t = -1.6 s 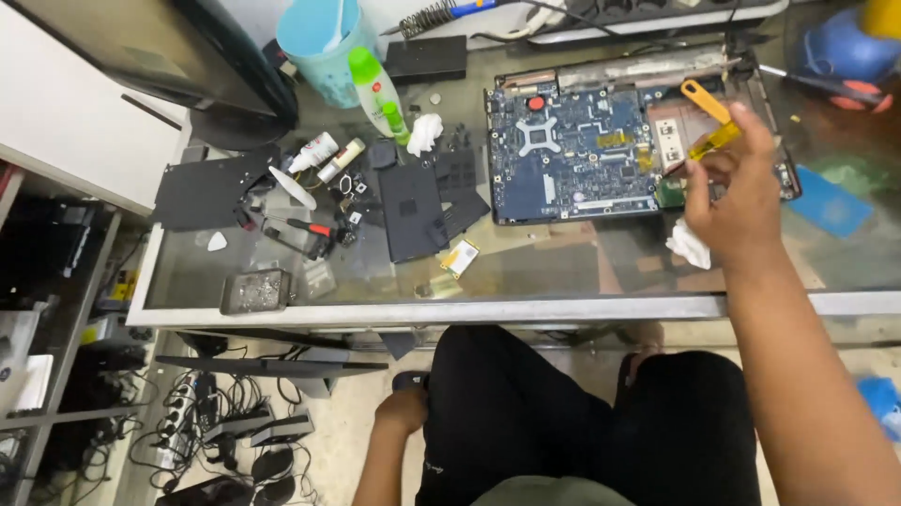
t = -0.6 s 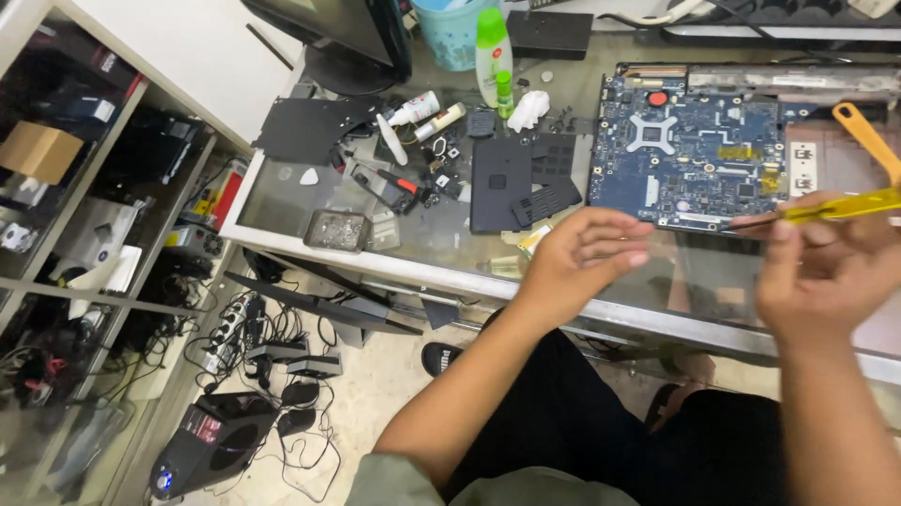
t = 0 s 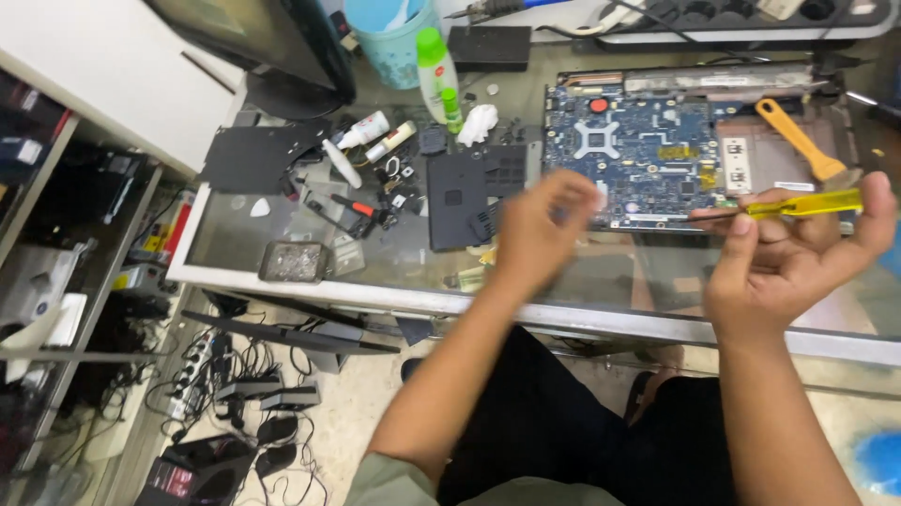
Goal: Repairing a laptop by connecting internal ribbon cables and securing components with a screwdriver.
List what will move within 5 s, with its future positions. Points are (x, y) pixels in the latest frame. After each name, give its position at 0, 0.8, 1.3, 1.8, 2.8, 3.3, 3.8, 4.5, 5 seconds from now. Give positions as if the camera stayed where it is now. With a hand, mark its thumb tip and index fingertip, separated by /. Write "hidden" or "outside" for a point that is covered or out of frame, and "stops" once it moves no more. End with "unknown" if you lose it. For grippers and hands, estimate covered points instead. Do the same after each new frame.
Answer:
yellow-handled screwdriver: (777, 208) (742, 214) (723, 209) (736, 210) (733, 213) (734, 223) (783, 231) (782, 240) (773, 236)
left hand: (597, 203)/(601, 197) (473, 127)/(471, 123) (456, 163)/(469, 149) (441, 168)/(455, 155) (447, 172)/(457, 165) (591, 116)/(593, 110) (696, 193)/(702, 185) (694, 216)/(699, 214) (699, 225)/(704, 222)
right hand: (753, 215)/(872, 191) (712, 235)/(772, 197) (694, 234)/(758, 186) (711, 231)/(773, 187) (708, 230)/(767, 196) (704, 239)/(777, 204) (767, 232)/(854, 235) (765, 241)/(853, 252) (753, 237)/(834, 247)

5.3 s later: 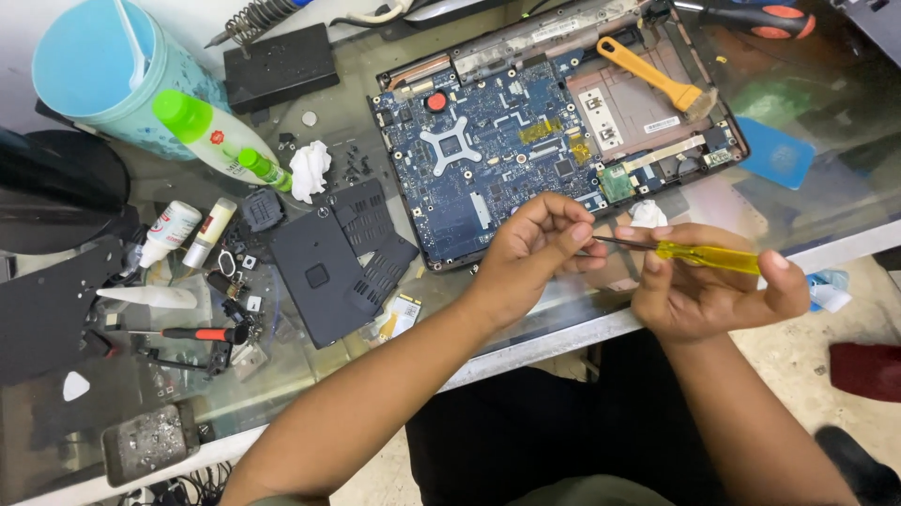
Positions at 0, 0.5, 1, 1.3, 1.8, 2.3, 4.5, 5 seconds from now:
yellow-handled screwdriver: (679, 252) (681, 251) (709, 239) (707, 244) (723, 195) (666, 138) (627, 147) (622, 133)
left hand: (586, 232)/(588, 225) (591, 236)/(591, 227) (605, 254)/(603, 241) (590, 254)/(602, 242) (591, 258)/(592, 206) (606, 255)/(608, 214) unknown
right hand: (659, 246)/(760, 264) (660, 249)/(754, 259) (678, 241)/(784, 232) (673, 246)/(779, 235) (687, 200)/(786, 173) (644, 161)/(713, 95) (646, 165)/(653, 128) (630, 145)/(629, 110)

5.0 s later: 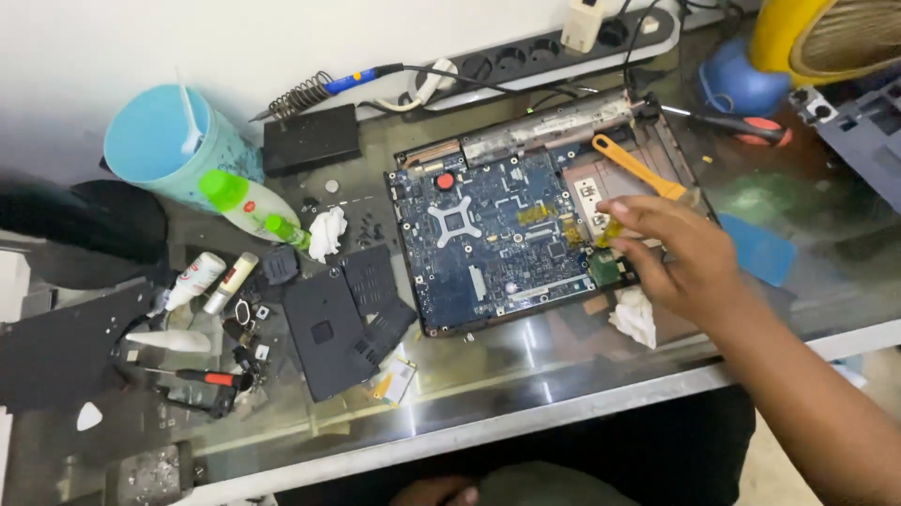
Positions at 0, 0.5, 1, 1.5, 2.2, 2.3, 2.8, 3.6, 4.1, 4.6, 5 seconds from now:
yellow-handled screwdriver: (610, 231) (617, 232) (634, 234) (620, 245) (621, 237) (621, 230) (621, 240) (624, 230) (654, 292) (687, 294) (711, 293)
left hand: (476, 490)/(483, 483) (564, 310)/(570, 263) (591, 273)/(585, 253) (558, 261)/(579, 263) (551, 263)/(582, 262) (560, 271)/(580, 267) (561, 269)/(584, 262) (532, 239)/(553, 245) (292, 333)/(289, 317) (317, 312)/(313, 285) (355, 316)/(361, 301)
right hand: (617, 241)/(615, 213) (599, 240)/(623, 220) (614, 237)/(660, 237) (639, 237)/(645, 229) (617, 226)/(648, 229) (614, 232)/(642, 221) (640, 228)/(653, 229) (611, 231)/(651, 224) (658, 290)/(694, 281) (687, 291)/(742, 285) (718, 293)/(782, 296)

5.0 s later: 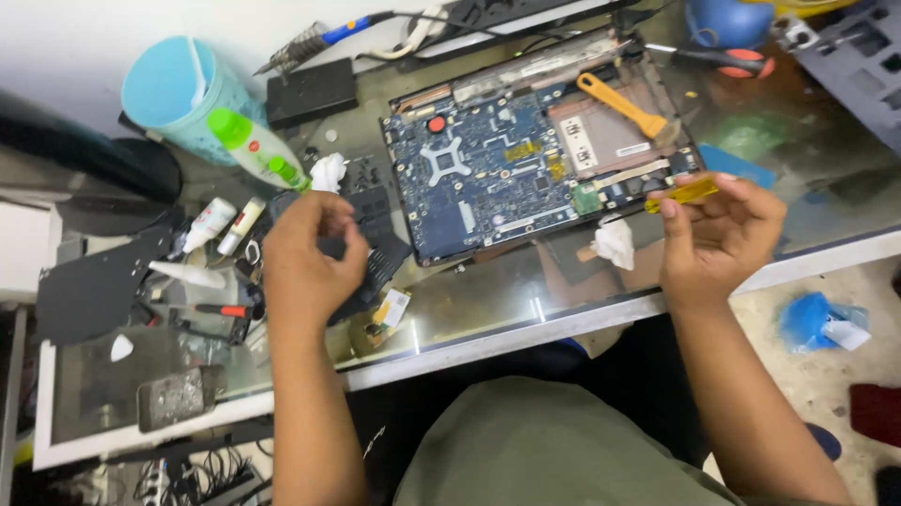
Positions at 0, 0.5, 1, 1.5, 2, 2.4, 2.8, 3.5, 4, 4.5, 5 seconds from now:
yellow-handled screwdriver: (667, 198) (732, 198) (695, 199) (702, 199) (701, 200) (699, 203) (697, 200) (665, 187) (640, 182) (635, 182) (630, 169)
left hand: (345, 233)/(350, 217) (621, 212)/(627, 210) (606, 199)/(610, 188) (610, 201)/(613, 192) (609, 201)/(618, 198) (608, 202)/(617, 199) (607, 200)/(618, 195) (594, 201)/(609, 175) (575, 216)/(611, 179) (575, 217)/(609, 181) (565, 209)/(593, 164)
right hand: (674, 199)/(727, 191) (751, 194)/(806, 185) (715, 204)/(781, 204) (722, 206)/(789, 199) (722, 207)/(787, 201) (722, 210)/(784, 205) (719, 206)/(785, 202) (649, 196)/(727, 183) (629, 194)/(679, 167) (625, 194)/(666, 167) (616, 182)/(642, 156)

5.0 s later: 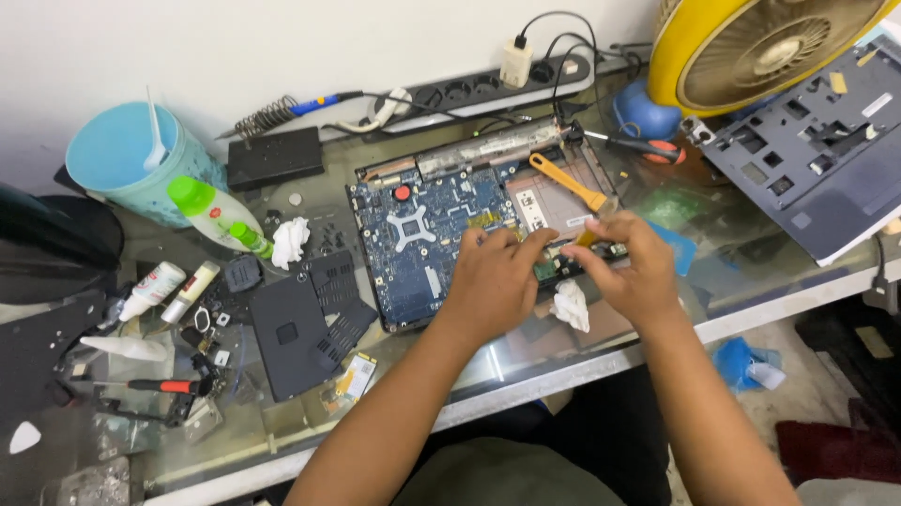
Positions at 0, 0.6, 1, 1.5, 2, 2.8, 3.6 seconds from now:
yellow-handled screwdriver: (583, 238) (587, 245) (571, 237) (578, 241) (582, 239) (575, 236) (589, 373)
left hand: (526, 272)/(550, 232) (528, 276)/(547, 235) (528, 276)/(547, 237) (528, 277)/(543, 242) (527, 280)/(540, 262) (531, 280)/(536, 260) (497, 365)/(536, 355)
right hand: (571, 249)/(592, 227) (571, 246)/(608, 238) (563, 237)/(581, 223) (560, 243)/(589, 230) (567, 239)/(601, 232) (569, 244)/(591, 228) (612, 369)/(609, 310)

